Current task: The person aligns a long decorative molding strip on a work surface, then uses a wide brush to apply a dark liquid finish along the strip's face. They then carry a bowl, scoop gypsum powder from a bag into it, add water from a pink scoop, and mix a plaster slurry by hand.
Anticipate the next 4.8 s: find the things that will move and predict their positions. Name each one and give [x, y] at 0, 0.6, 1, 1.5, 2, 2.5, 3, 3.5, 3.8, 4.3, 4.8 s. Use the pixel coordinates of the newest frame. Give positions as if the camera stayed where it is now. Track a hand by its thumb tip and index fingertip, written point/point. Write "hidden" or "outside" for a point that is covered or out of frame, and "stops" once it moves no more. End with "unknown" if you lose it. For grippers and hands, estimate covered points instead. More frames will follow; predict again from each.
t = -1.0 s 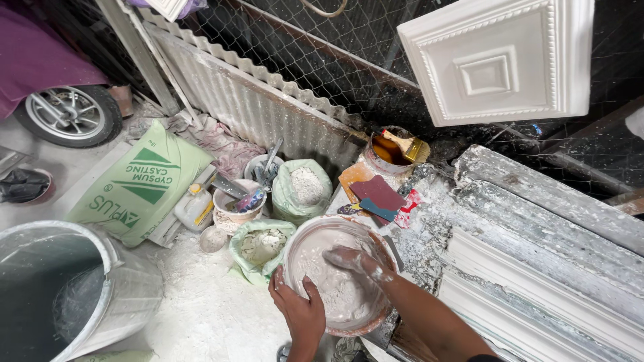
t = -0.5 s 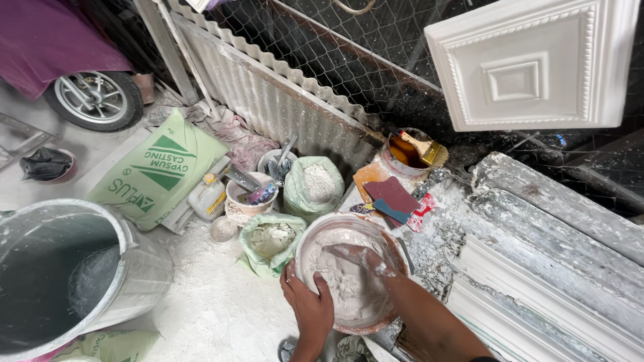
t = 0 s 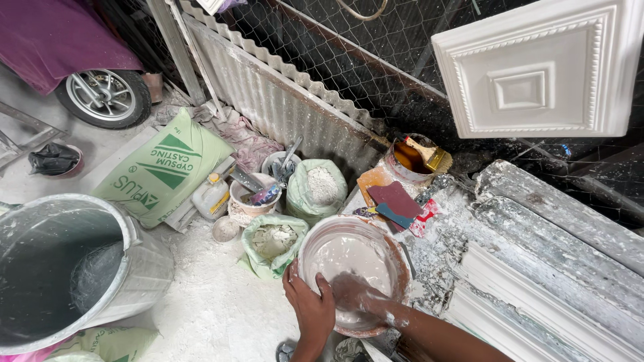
right hand: [334, 301]/[341, 297] [316, 281]/[320, 276] [330, 279]/[333, 272] [339, 284]/[341, 277] [323, 280]/[322, 272] [343, 279]/[341, 270] [327, 293]/[324, 281] [351, 272]/[342, 253] [353, 287]/[353, 267] [337, 288]/[339, 278] [325, 286]/[334, 284]

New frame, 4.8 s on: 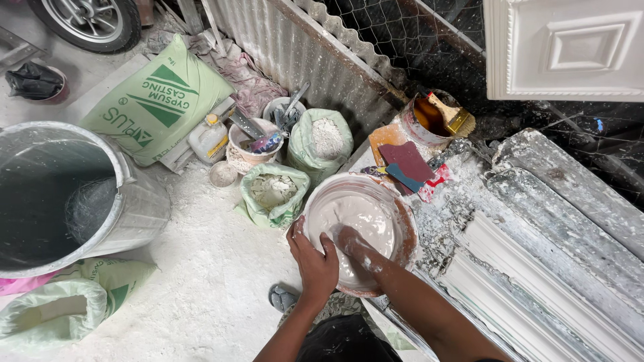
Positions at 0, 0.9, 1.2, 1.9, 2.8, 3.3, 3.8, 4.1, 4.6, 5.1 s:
left hand: [325, 237]/[301, 216] [324, 237]/[301, 215] [323, 237]/[302, 215] [323, 240]/[301, 219] [312, 236]/[291, 220] [307, 236]/[286, 220] [310, 235]/[292, 220] [318, 237]/[298, 218] [328, 241]/[305, 220] [329, 241]/[305, 220]
right hand: [324, 240]/[332, 239] [333, 243]/[337, 241] [335, 235]/[336, 233] [345, 240]/[343, 236] [331, 231]/[323, 225] [337, 237]/[324, 232] [356, 206]/[337, 203] [356, 217]/[341, 204] [365, 224]/[362, 204] [336, 250]/[340, 243]

